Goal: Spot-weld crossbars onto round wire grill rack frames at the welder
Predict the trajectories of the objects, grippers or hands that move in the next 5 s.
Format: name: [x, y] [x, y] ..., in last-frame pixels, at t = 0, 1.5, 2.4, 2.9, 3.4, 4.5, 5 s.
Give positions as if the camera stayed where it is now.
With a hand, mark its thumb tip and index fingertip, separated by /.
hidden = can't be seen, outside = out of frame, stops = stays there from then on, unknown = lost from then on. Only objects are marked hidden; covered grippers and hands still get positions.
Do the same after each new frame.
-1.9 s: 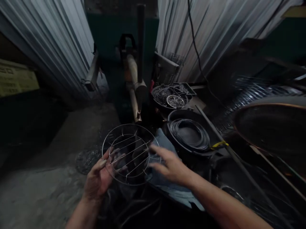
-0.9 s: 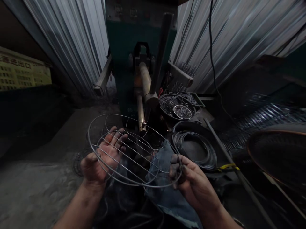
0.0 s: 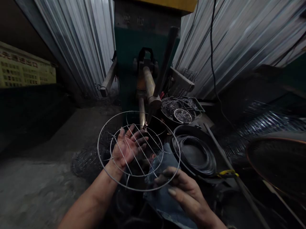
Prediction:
round wire grill rack: [138, 151] [127, 148] [129, 146] [130, 147] [125, 143] [124, 139] [124, 138]
left hand: [124, 127]/[136, 126] [126, 124]/[136, 121] [125, 123]/[137, 121] [125, 124]/[135, 121] [119, 121]/[128, 116] [117, 120]/[125, 116] [115, 120]/[126, 117]
right hand: [170, 189]/[164, 172] [150, 120]/[150, 119] [156, 128]/[156, 120] [160, 134]/[161, 133] [154, 124]/[156, 123] [150, 120]/[152, 119] [151, 119]/[152, 118]

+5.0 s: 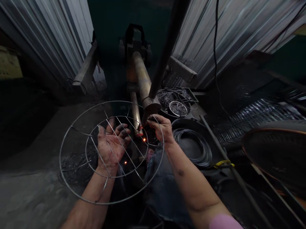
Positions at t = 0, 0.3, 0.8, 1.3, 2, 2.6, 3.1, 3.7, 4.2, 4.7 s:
round wire grill rack: [114, 149] [112, 152] [113, 152] [114, 147] [114, 141] [120, 151] [129, 169] [117, 161] [115, 158] [117, 151]
left hand: [101, 126]/[115, 121] [99, 129]/[108, 124] [103, 130]/[109, 124] unknown
right hand: [147, 122]/[148, 120] [153, 138]/[154, 129] [151, 126]/[151, 125] [149, 121]/[150, 120] [156, 157]/[156, 149] [161, 147]/[162, 145] [159, 129]/[160, 127] [154, 137]/[155, 129] [147, 127]/[149, 126] [145, 121]/[145, 118]

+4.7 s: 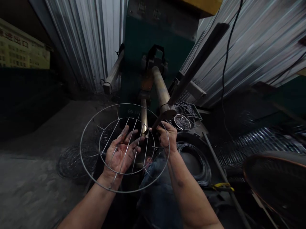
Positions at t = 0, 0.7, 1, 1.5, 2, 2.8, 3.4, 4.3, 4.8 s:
left hand: [123, 136]/[129, 127] [126, 139]/[129, 128] [127, 142]/[129, 130] [132, 141]/[135, 128] [133, 137]/[135, 125] [131, 134]/[137, 124] [132, 142]/[130, 123] [130, 137]/[128, 122] [123, 147]/[125, 125]
right hand: [155, 125]/[155, 123] [158, 138]/[158, 130] [164, 140]/[164, 138] [161, 132]/[161, 130] [159, 127]/[159, 125] [161, 145]/[163, 135] [162, 133]/[161, 131] [160, 128]/[158, 127] [161, 151]/[162, 142]

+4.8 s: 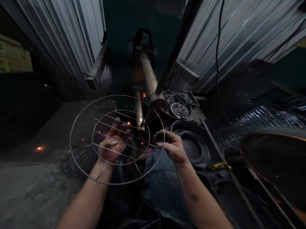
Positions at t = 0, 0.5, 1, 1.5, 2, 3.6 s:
round wire grill rack: [120, 138] [121, 137] [123, 136] [145, 149] [138, 152] [138, 167]
left hand: [117, 142]/[117, 120] [117, 129]/[122, 120] [108, 146]/[111, 135] [123, 133]/[136, 133] [128, 135]/[152, 137] [122, 205]/[133, 196]
right hand: [156, 141]/[157, 133] [156, 147]/[157, 146] [155, 154]/[158, 144] [167, 132]/[168, 131] [178, 161]/[177, 156] [164, 154]/[162, 150]

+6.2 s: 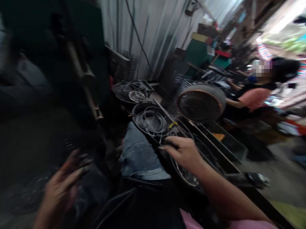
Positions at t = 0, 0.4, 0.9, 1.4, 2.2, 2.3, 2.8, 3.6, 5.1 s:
round wire grill rack: [178, 148] [102, 147] [98, 150] [88, 150] [86, 139] [84, 135] [89, 137] [84, 142] [69, 136]
left hand: [89, 166]/[86, 151] [81, 155]/[78, 142] [53, 132]/[73, 129] [30, 133]/[57, 124] [31, 127]/[70, 121] [25, 120]/[71, 114] [77, 127]/[88, 117] [78, 125]/[87, 116] [65, 122]/[67, 112]
right hand: [163, 145]/[163, 145] [101, 172]/[96, 158] [117, 118]/[118, 117] [121, 118]/[122, 113] [122, 119]/[124, 115] [122, 117]/[124, 113] [119, 119]/[122, 117] [99, 107]/[101, 108] [102, 108]/[102, 107]

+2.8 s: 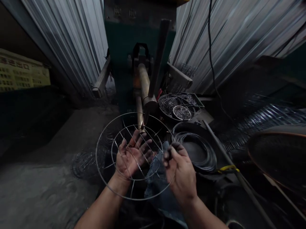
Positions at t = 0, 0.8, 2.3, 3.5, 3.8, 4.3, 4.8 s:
round wire grill rack: [135, 155] [129, 155] [121, 146] [125, 148] [124, 147] [123, 146] [126, 147]
left hand: [127, 138]/[138, 130] [129, 136]/[137, 129] [121, 131]/[124, 122] [127, 138]/[128, 123] [125, 141]/[121, 126] [123, 139]/[117, 126] [125, 143]/[117, 128]
right hand: [170, 150]/[172, 145] [149, 123]/[150, 124] [152, 125]/[152, 124] [156, 133]/[157, 132] [150, 123]/[151, 124] [145, 118]/[145, 120] [144, 119]/[145, 118]

